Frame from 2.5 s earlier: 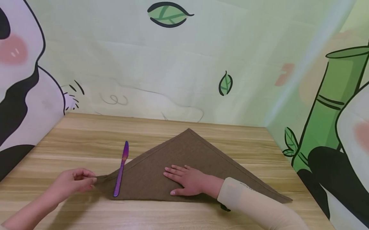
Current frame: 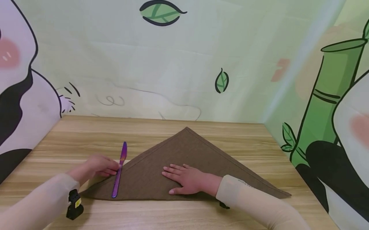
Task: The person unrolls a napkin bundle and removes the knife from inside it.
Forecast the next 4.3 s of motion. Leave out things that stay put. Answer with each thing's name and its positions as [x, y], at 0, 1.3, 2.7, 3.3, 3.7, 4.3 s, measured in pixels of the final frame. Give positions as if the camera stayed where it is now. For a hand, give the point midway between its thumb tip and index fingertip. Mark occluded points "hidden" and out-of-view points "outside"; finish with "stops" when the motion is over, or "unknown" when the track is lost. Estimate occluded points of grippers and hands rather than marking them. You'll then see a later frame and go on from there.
iridescent purple knife: [120, 169] [119, 165] [117, 131] [119, 124] [121, 125] [128, 131]
left hand: [124, 164] [123, 161] [122, 131] [124, 123] [126, 124] [133, 130]

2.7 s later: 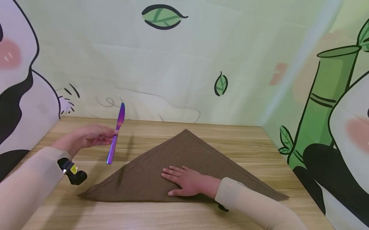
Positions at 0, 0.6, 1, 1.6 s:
iridescent purple knife: [116, 133] [119, 125] [121, 126] [128, 133]
left hand: [122, 133] [124, 124] [126, 126] [132, 132]

